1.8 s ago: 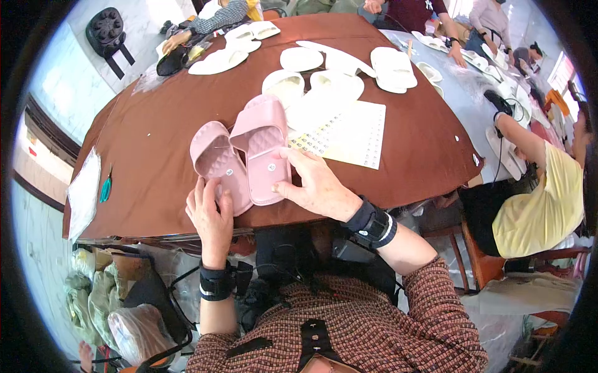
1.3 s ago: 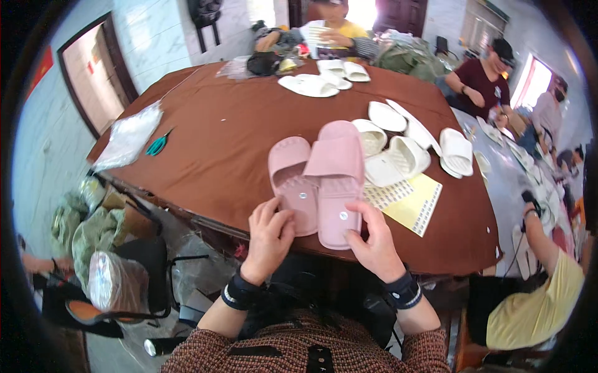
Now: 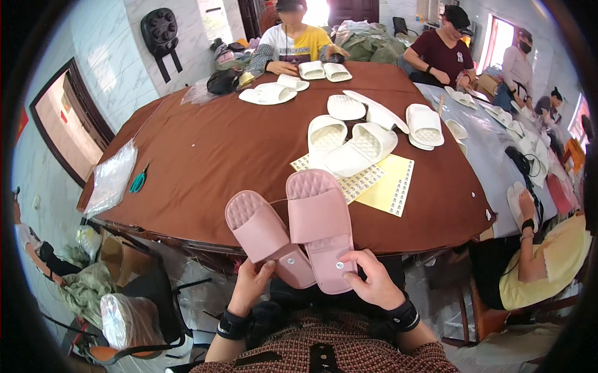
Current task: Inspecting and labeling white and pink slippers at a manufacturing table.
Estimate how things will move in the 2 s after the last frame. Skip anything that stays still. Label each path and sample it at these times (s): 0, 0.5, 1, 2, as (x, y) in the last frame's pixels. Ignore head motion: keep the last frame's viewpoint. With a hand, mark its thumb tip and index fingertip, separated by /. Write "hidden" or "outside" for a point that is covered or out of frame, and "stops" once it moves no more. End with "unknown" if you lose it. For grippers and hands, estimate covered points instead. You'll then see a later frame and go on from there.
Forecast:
pink slipper: (267, 239) (265, 237) (276, 242) (295, 248)
pink slipper: (322, 229) (329, 234) (345, 249) (360, 242)
round white size 38 sticker: (291, 260) (279, 263) (282, 271) (311, 266)
left hand: (273, 262)/(273, 258) (256, 257)/(258, 254) (254, 257)/(258, 259) (283, 264)/(288, 250)
right hand: (347, 275)/(343, 259) (361, 283)/(357, 264) (379, 287)/(382, 258) (397, 275)/(396, 256)

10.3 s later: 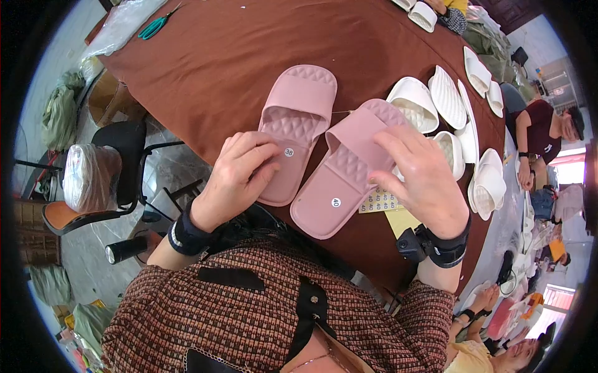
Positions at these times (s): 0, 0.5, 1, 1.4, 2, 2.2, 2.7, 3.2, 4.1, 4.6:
left hand: (276, 170)/(277, 153) (279, 158)/(286, 146) (281, 154)/(288, 145) (296, 178)/(303, 162) (278, 163)/(283, 148) (278, 159)/(283, 147) (283, 150)/(285, 144) (283, 147)/(283, 144) (283, 146)/(281, 144) (278, 148)/(281, 143)
right hand: (377, 175)/(381, 140) (372, 175)/(377, 142) (371, 171)/(379, 149) (370, 168)/(379, 146) stops

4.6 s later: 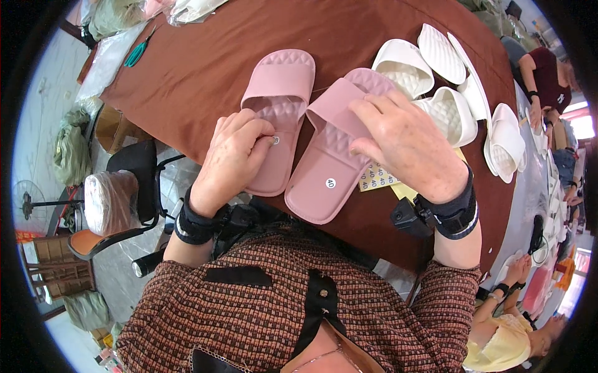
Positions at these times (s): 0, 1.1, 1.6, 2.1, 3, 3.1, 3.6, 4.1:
round white size 38 sticker: (276, 141) (275, 140) (274, 141) (274, 140) (254, 139) stops
left hand: (266, 139)/(268, 134) (267, 137)/(266, 135) (263, 137)/(264, 132) (265, 140)/(266, 136) (247, 138)/(243, 136) stops
right hand: (358, 143)/(367, 121) (358, 142)/(367, 120) (358, 142)/(367, 120) (359, 142)/(368, 120) (361, 144)/(356, 106) (362, 145)/(358, 107) (360, 143)/(367, 118) (360, 142)/(367, 118)

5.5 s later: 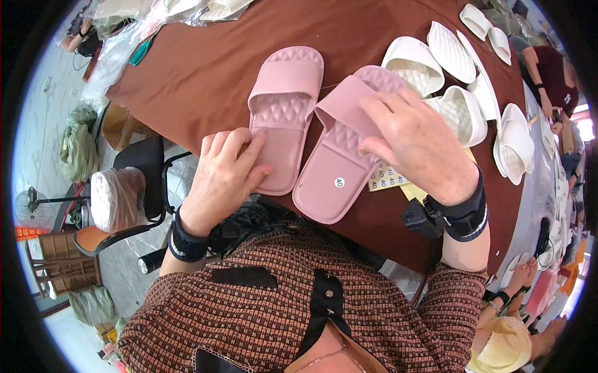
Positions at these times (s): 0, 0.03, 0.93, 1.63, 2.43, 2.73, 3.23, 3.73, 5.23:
left hand: (262, 170)/(262, 138) (262, 171)/(262, 138) (260, 172)/(260, 134) (260, 171)/(258, 133) (260, 173)/(261, 135) (259, 171)/(257, 132) (258, 171)/(262, 135) (261, 171)/(257, 136) (256, 159)/(252, 127)
right hand: (367, 141)/(375, 116) (367, 142)/(376, 116) (373, 143)/(368, 105) (367, 141)/(375, 115) (367, 142)/(377, 118) (367, 142)/(377, 120) (366, 141)/(377, 117) (373, 142)/(371, 110) (361, 147)/(366, 117)

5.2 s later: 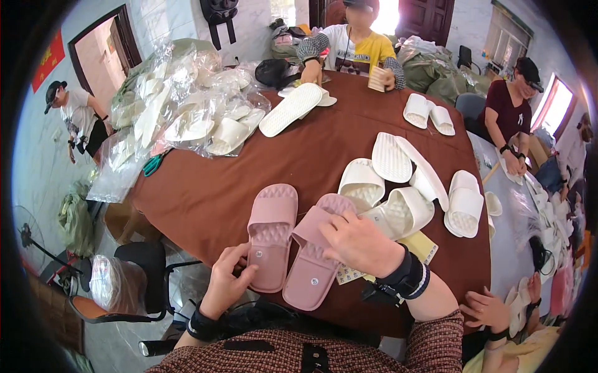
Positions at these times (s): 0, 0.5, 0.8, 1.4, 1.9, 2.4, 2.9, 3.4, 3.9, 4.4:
pink slipper: (271, 237) (267, 234) (265, 234) (268, 225) (267, 227) (274, 227) (279, 227) (280, 233) (293, 234) (298, 234)
pink slipper: (318, 252) (319, 251) (320, 251) (328, 246) (328, 246) (328, 246) (328, 246) (336, 246) (362, 228) (356, 232)
round white size 38 sticker: (259, 254) (259, 253) (254, 251) (253, 246) (251, 245) (263, 248) (266, 250) (270, 253) (275, 255) (283, 250)
left hand: (254, 269)/(249, 246) (254, 263)/(250, 236) (248, 264)/(243, 231) (244, 260)/(247, 237) (242, 259)/(246, 241) (254, 263)/(255, 241) (257, 265)/(261, 246) (259, 268)/(266, 252) (265, 269)/(271, 246) (275, 266)/(278, 243)
right hand: (329, 254)/(329, 232) (328, 253)/(330, 232) (332, 248)/(331, 233) (364, 289)/(372, 274) (402, 349)/(415, 353) (364, 242)/(347, 225) (342, 245)/(331, 214) (346, 242)/(334, 210) (373, 223)/(365, 183) (369, 228)/(369, 200)

